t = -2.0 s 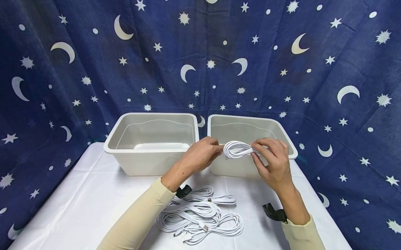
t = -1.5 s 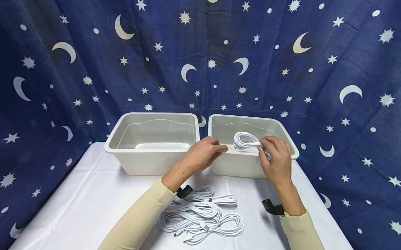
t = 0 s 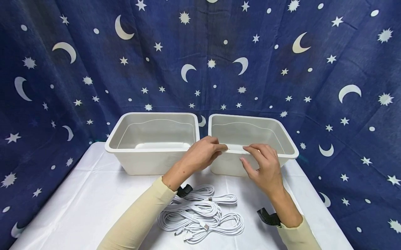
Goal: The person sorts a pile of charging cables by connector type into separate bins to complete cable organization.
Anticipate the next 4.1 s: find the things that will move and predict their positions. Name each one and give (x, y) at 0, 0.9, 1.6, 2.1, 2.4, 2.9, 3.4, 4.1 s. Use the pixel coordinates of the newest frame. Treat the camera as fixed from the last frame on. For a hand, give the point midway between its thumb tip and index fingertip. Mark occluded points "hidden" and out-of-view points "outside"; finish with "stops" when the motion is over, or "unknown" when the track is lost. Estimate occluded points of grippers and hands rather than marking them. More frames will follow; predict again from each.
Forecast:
coiled white charging cable: (203, 209) (203, 209) (203, 209) hidden hidden hidden (191, 209) (190, 208)
right hand: (244, 153) (223, 170) (205, 190) (194, 206) (192, 211) (192, 209) (196, 207) (198, 210)

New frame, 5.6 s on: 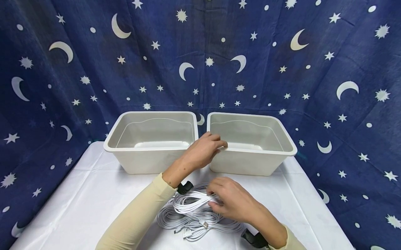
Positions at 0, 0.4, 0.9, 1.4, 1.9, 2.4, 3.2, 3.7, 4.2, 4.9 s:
coiled white charging cable: (197, 202) (199, 202) (209, 199) (222, 186) (231, 173) (239, 155) (247, 141) hidden hidden hidden
right hand: (210, 202) (215, 201) (225, 193) (238, 181) (246, 170) (255, 153) (259, 142) (260, 143) (250, 150) (237, 160)

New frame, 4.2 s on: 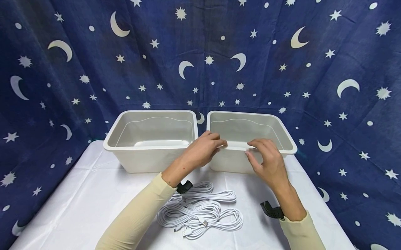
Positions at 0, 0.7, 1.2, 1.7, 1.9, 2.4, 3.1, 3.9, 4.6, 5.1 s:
coiled white charging cable: (220, 197) (220, 197) (220, 197) (220, 197) (220, 197) (220, 197) (204, 198) (205, 198) (206, 197) (210, 195)
right hand: (250, 148) (236, 159) (228, 167) (218, 177) (216, 181) (210, 190) (207, 200) (207, 199) (210, 198) (214, 194)

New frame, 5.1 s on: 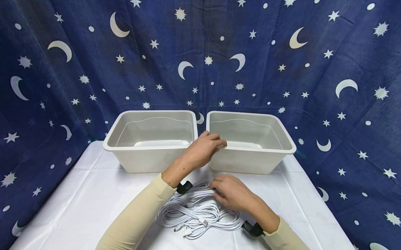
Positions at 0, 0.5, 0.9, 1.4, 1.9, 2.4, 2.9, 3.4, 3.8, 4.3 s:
coiled white charging cable: (209, 194) (215, 188) (218, 184) (225, 175) (233, 166) (239, 154) (244, 145) (247, 142) (247, 144) hidden
right hand: (214, 194) (222, 188) (227, 183) (235, 173) (242, 164) (249, 153) (254, 144) (256, 141) (255, 142) (254, 144)

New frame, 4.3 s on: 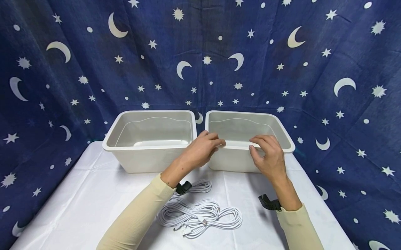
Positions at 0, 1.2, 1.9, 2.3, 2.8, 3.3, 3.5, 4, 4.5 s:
right hand: (253, 143) (230, 159) (211, 173) (203, 180) (196, 186) (192, 190) (191, 191) (192, 191) (196, 190)

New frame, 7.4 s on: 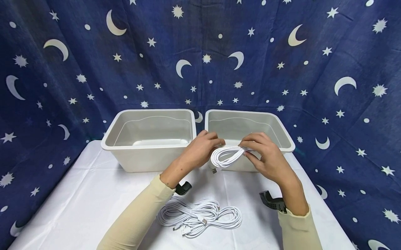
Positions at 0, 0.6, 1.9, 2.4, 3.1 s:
coiled white charging cable: (232, 155) (243, 142) hidden hidden hidden
right hand: (244, 151) (255, 141) (255, 144) (243, 152) (219, 176)

